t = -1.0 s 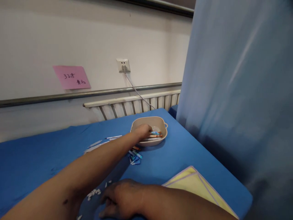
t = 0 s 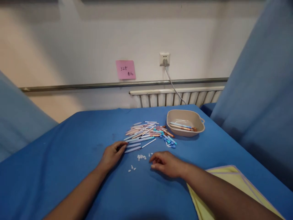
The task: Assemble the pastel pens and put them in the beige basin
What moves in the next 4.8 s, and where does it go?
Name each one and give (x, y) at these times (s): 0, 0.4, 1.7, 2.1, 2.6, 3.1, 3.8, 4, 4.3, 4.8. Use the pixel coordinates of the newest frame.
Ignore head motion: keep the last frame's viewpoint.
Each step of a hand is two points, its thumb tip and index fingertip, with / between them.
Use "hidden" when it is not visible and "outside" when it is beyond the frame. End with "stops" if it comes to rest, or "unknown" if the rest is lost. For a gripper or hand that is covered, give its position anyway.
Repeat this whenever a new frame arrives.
light blue pen barrel: (133, 145) (135, 146) (129, 146) (133, 154) (133, 156) (132, 151) (136, 156) (139, 159) (141, 160) (145, 162)
white pen refill: (148, 144) (144, 147) (148, 153) (145, 156) (142, 157) (143, 154) (143, 156) (144, 158) (145, 158) (148, 158)
left hand: (128, 143)/(129, 142) (134, 152)/(137, 150) (132, 149)/(133, 146) (139, 156)/(139, 159) (140, 157)/(140, 159) (134, 154)/(138, 151) (136, 158)/(139, 156) (140, 163)/(143, 160) (146, 170)/(150, 172) (145, 164)/(149, 169)
right hand: (152, 167)/(150, 163) (153, 150)/(147, 144) (153, 155)/(150, 154) (151, 159)/(147, 158) (148, 159)/(143, 161) (150, 155)/(145, 156) (150, 158)/(144, 157) (149, 159)/(143, 159) (141, 165)/(136, 159) (153, 147)/(149, 144)

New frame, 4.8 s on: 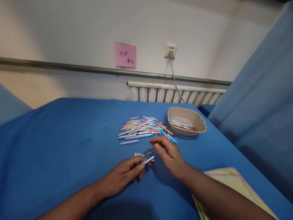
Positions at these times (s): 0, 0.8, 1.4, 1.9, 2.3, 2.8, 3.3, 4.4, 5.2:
light blue pen barrel: (145, 163) (137, 153) (138, 154) (136, 161) (137, 166) (137, 168) (139, 171) (141, 173) (141, 169)
white pen refill: (151, 159) (142, 148) (144, 149) (146, 157) hidden hidden hidden hidden hidden
teal pen section: hidden hidden (158, 143) (153, 153) (152, 160) (151, 163) (147, 168) (147, 171) (154, 167)
left hand: (147, 165)/(149, 170) (141, 154)/(144, 155) (141, 156)/(144, 159) (142, 163)/(148, 161) (144, 169)/(151, 164) (145, 172)/(151, 167) (145, 174)/(148, 164) (146, 177)/(151, 157) (145, 174)/(149, 156)
right hand: (157, 146)/(152, 143) (175, 141)/(174, 140) (163, 143)/(162, 147) (159, 150)/(157, 153) (154, 163)/(151, 162) (153, 166)/(151, 167) (150, 169)/(152, 171) (148, 171)/(152, 177) (148, 171)/(150, 168)

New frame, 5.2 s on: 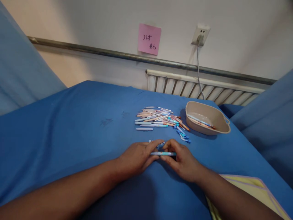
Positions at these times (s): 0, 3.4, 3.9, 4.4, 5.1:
light blue pen barrel: (155, 153) (164, 143) (162, 139) (159, 138) (157, 138)
teal pen section: (168, 154) (169, 144) (170, 139) (168, 137) (168, 137)
blue pen cap: hidden hidden hidden (187, 137) (178, 138)
left hand: (158, 158)/(163, 143) (164, 150)/(166, 138) (164, 141)/(163, 143) (162, 139)/(161, 141) (161, 139)/(160, 140)
right hand: (162, 156)/(163, 154) (166, 146)/(165, 144) (182, 133)/(181, 135) (191, 141)/(188, 138) (182, 141)/(179, 139)

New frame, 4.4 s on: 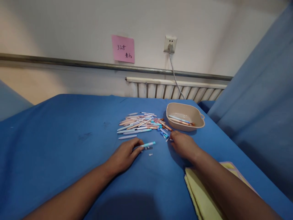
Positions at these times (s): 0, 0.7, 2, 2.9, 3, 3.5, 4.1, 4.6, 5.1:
blue pen cap: (170, 139) (160, 142) (159, 143) (160, 142) (160, 142) (159, 140) (159, 141) (158, 143) (158, 145)
right hand: (174, 143)/(171, 140) (164, 145)/(162, 143) (161, 144)/(159, 144) (161, 144)/(159, 143) (161, 144)/(159, 142) (160, 144)/(158, 138) (159, 143)/(159, 141) (159, 143)/(161, 145) (159, 143)/(164, 150)

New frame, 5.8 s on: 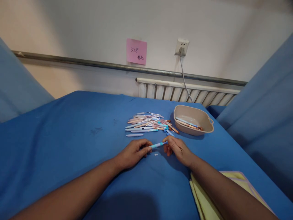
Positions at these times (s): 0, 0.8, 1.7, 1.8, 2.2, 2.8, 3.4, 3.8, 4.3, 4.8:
light blue pen barrel: (152, 147) (165, 128) (189, 119) (190, 120) (190, 120) (184, 123) stops
teal pen section: (159, 144) (172, 125) (195, 121) (195, 122) (195, 122) (193, 127) stops
blue pen cap: (165, 142) (178, 121) (200, 122) (201, 124) (201, 124) (200, 129) stops
lavender pen barrel: (135, 135) (135, 135) (135, 135) (135, 135) (135, 135) (135, 135) (136, 135) (133, 133) (128, 126) (126, 126)
left hand: (152, 149)/(153, 151) (167, 131)/(167, 134) (189, 120)/(188, 120) (190, 121)/(188, 120) (190, 121)/(188, 120) (140, 128)/(140, 127) (135, 137)/(137, 135) (134, 134)/(136, 133) (131, 128)/(130, 127) (131, 128)/(130, 128)
right hand: (168, 139)/(163, 147) (164, 136)/(163, 141) (164, 138)/(162, 137) (164, 138)/(162, 137) (164, 138)/(162, 136) (164, 141)/(164, 142) (171, 132)/(171, 134) (172, 133)/(172, 134) (171, 133)/(170, 135) (150, 132)/(148, 132)

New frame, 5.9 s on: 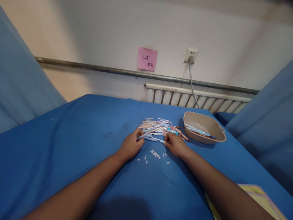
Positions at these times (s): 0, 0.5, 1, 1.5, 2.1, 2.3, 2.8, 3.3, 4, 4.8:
lavender pen barrel: (142, 136) (146, 140) (143, 137) (143, 136) (140, 133) (143, 137) (145, 139) (146, 140) (149, 144) (150, 143)
white pen refill: (156, 139) (157, 139) (158, 138) (160, 137) (168, 135) (165, 142) (166, 142) (166, 143) (161, 151) (165, 146)
teal pen section: (163, 142) (164, 142) (167, 155) stops
left hand: (142, 139)/(144, 138) (147, 144)/(148, 142) (147, 140)/(146, 143) (147, 138)/(146, 140) (149, 138)/(147, 138) (152, 140)/(151, 141) (154, 144)/(152, 145) (155, 145)/(153, 146) (157, 150)/(156, 150) (153, 145)/(156, 143)
right hand: (165, 144)/(166, 142) (166, 143)/(167, 142) (166, 140)/(165, 139) (168, 139)/(167, 139) (175, 134)/(176, 137) (176, 141)/(177, 143) (176, 140)/(177, 144) (175, 141)/(176, 145) (166, 153)/(164, 154) (171, 148)/(170, 149)

